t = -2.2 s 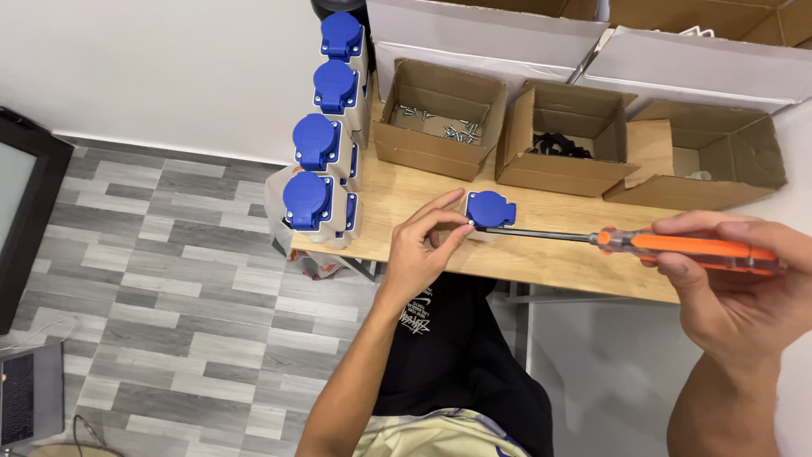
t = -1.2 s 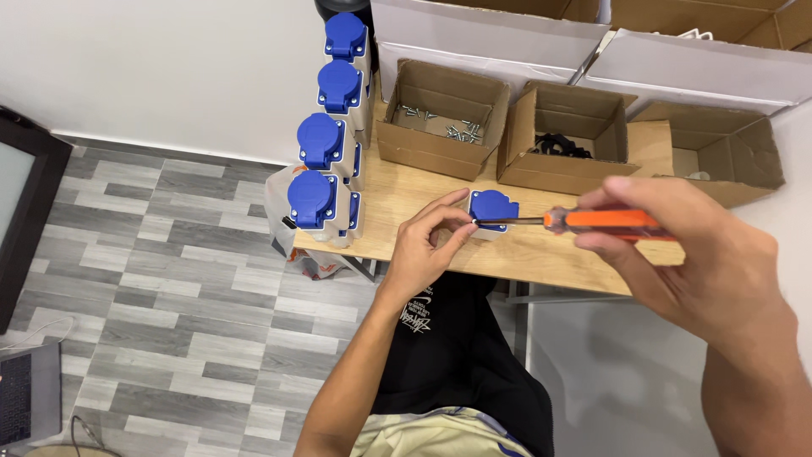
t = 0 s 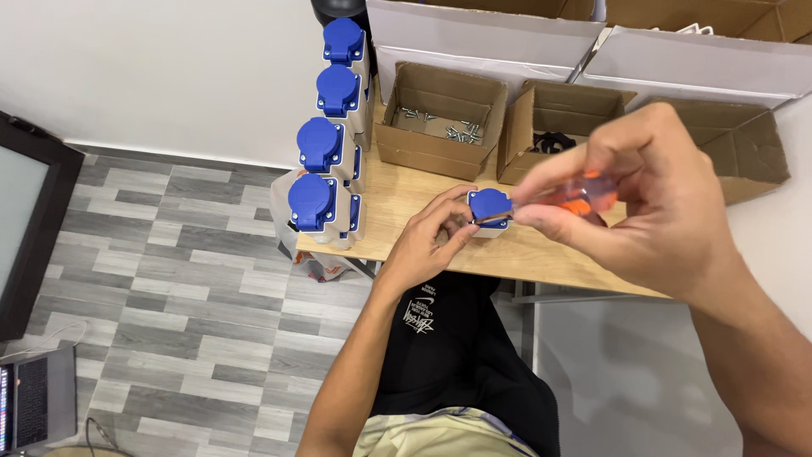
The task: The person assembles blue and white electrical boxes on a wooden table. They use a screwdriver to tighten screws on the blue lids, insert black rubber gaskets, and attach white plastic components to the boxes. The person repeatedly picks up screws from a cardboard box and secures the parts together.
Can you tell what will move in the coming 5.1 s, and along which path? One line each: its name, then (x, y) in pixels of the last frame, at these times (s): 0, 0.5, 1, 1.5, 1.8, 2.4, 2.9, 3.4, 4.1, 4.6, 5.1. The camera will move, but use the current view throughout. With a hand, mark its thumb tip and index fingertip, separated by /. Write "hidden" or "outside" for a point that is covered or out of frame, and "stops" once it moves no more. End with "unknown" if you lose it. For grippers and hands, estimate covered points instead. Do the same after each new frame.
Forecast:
orange-handled screwdriver: (548, 203) (535, 203) (525, 199) (515, 200) (541, 188) (532, 188) (528, 197) (532, 187) (536, 185) (546, 169) (542, 173)
right hand: (522, 215)/(602, 170) (508, 223)/(570, 193) (525, 215)/(528, 171) (551, 191)/(508, 178) (499, 191)/(558, 151) (503, 206)/(553, 160) (545, 192)/(523, 172) (566, 178)/(520, 138) (575, 181)/(525, 139) (513, 189)/(550, 133) (519, 178)/(578, 144)

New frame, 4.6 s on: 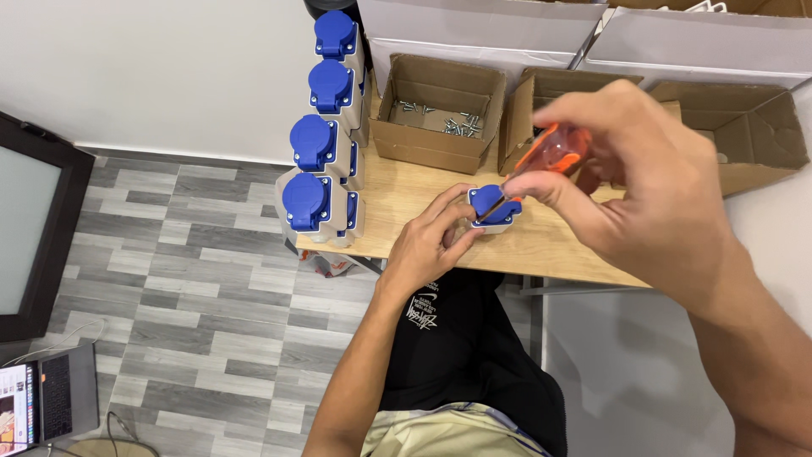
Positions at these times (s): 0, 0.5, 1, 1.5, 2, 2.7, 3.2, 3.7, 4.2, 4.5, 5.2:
orange-handled screwdriver: (539, 163) (536, 166) (527, 171) (615, 189) (675, 184) (575, 196) (542, 213) (532, 216) (533, 208) (542, 209) (542, 209)
white socket box with blue lid: (491, 208) (493, 209) (492, 210) (491, 214) (478, 224) (475, 227) (455, 223) (445, 215) (456, 209) (459, 207) (465, 215)
left hand: (478, 230)/(473, 216) (479, 231)/(472, 217) (479, 233)/(472, 219) (477, 237)/(470, 224) (479, 256)/(459, 192) (475, 249)/(476, 205) (461, 251)/(445, 204) (453, 241)/(438, 195) (467, 233)/(445, 187) (480, 225)/(448, 186) (470, 231)/(447, 200)
right hand: (505, 184)/(543, 124) (512, 172)/(572, 134) (530, 180)/(529, 140) (596, 194)/(720, 176) (624, 245)/(674, 206) (568, 220)/(586, 225) (548, 232)/(564, 217) (543, 229)/(551, 212) (553, 216)/(562, 203) (507, 232)/(523, 203) (509, 182)/(498, 212)

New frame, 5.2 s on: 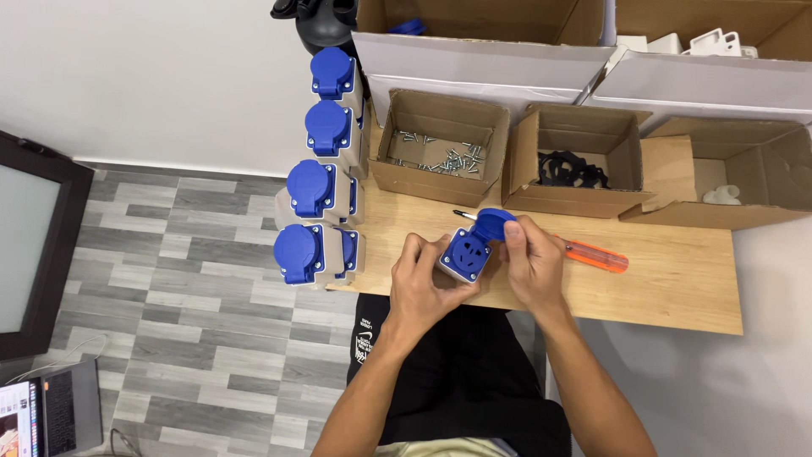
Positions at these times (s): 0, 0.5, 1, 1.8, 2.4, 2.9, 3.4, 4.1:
white socket box with blue lid: (467, 255) (465, 254) (463, 253) (451, 241) (434, 252) (435, 250) (435, 250) (418, 240)
left hand: (472, 272)/(448, 241) (477, 272)/(447, 242) (474, 269)/(447, 240) (438, 338)/(434, 334) (381, 339)/(362, 336) (351, 272)/(262, 262) (349, 268)/(274, 253) (375, 336)/(331, 330)
right hand: (512, 223)/(500, 252) (494, 242)/(488, 231) (475, 260)/(480, 230) (455, 265)/(465, 229) (441, 287)/(450, 237) (442, 283)/(451, 238) (444, 282)/(453, 238) (424, 271)/(428, 223)

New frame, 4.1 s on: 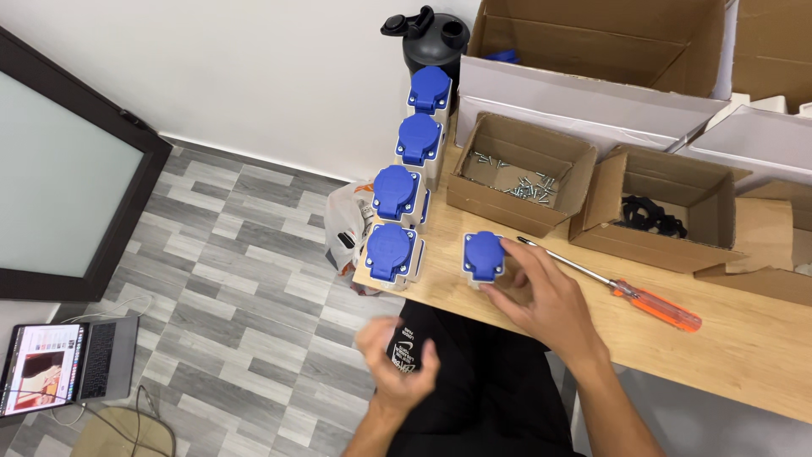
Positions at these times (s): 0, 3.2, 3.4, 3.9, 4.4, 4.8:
white socket box with blue lid: (483, 258) (454, 227) stops
blue flip-lid socket insert: hidden (674, 155) (629, 274) (590, 286) (567, 271) (560, 280)
left hand: (428, 343)/(390, 329) (548, 432)/(556, 430) (558, 405)/(558, 387) (595, 315)/(606, 262) (564, 294)/(559, 233) (562, 307)/(563, 247)
right hand: (487, 289)/(501, 242) (649, 188)/(701, 120) (637, 300)/(651, 250) (604, 296)/(601, 257) (574, 304)/(591, 264) (571, 304)/(579, 272)

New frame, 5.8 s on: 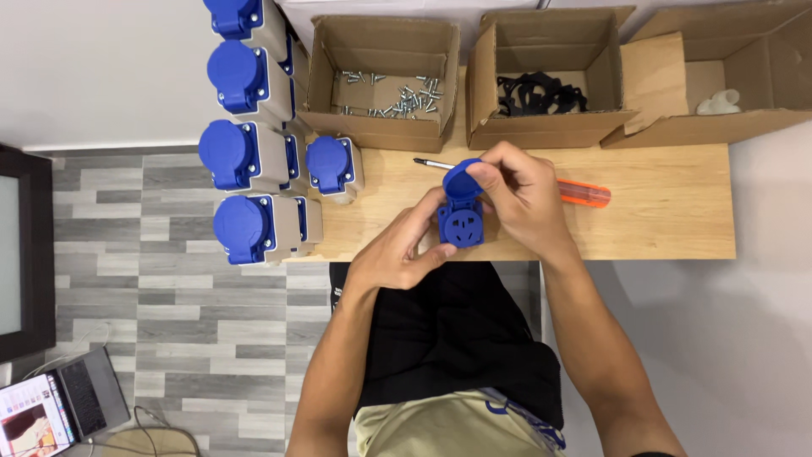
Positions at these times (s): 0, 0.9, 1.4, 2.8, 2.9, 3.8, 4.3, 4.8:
blue flip-lid socket insert: (462, 221) (446, 209) (444, 211) (439, 210) (439, 209) (438, 216) (441, 216) (451, 217)
black rubber gasket: hidden hidden hidden hidden hidden hidden (549, 81) (645, 100)
left hand: (455, 248)/(470, 193) (458, 248)/(452, 165) (455, 248)/(446, 166) (451, 238)/(442, 174) (449, 236)/(441, 172) (450, 244)/(440, 178) (457, 239)/(446, 183) (470, 243)/(453, 186)
right hand: (473, 161)/(479, 184) (455, 233)/(466, 199) (455, 233)/(463, 201) (488, 189)/(487, 169) (523, 136)/(516, 117) (530, 116)/(533, 98) (581, 62)/(569, 73) (603, 111)/(616, 99)

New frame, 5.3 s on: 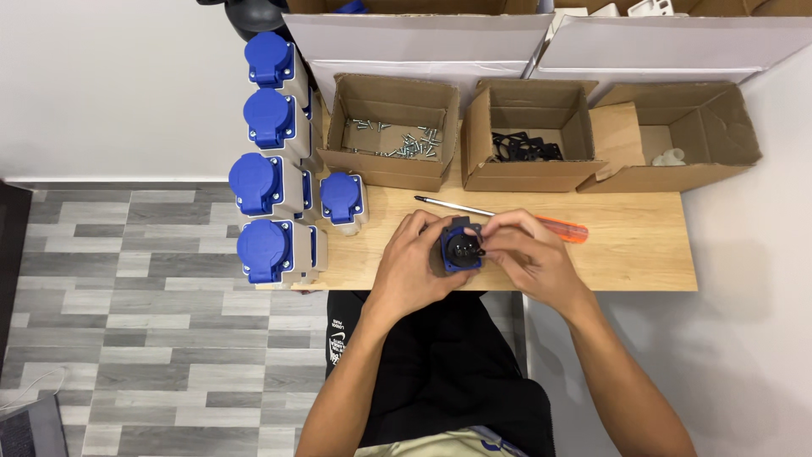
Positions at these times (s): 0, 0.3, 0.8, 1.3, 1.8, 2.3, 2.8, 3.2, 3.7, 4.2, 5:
left hand: (469, 280)/(458, 222) (472, 279)/(460, 222) (470, 284)/(458, 215) (454, 264)/(459, 252) (455, 259)/(454, 253) (456, 259)/(457, 260) (460, 259)/(457, 260) (454, 264)/(452, 265) (461, 269)/(459, 266) (466, 267)/(454, 250) (455, 267)/(457, 265)
right hand: (481, 250)/(478, 247) (489, 251)/(485, 254) (489, 248)/(484, 248) (485, 257)/(482, 259) (480, 262)/(481, 260) (479, 264)/(484, 263) stops

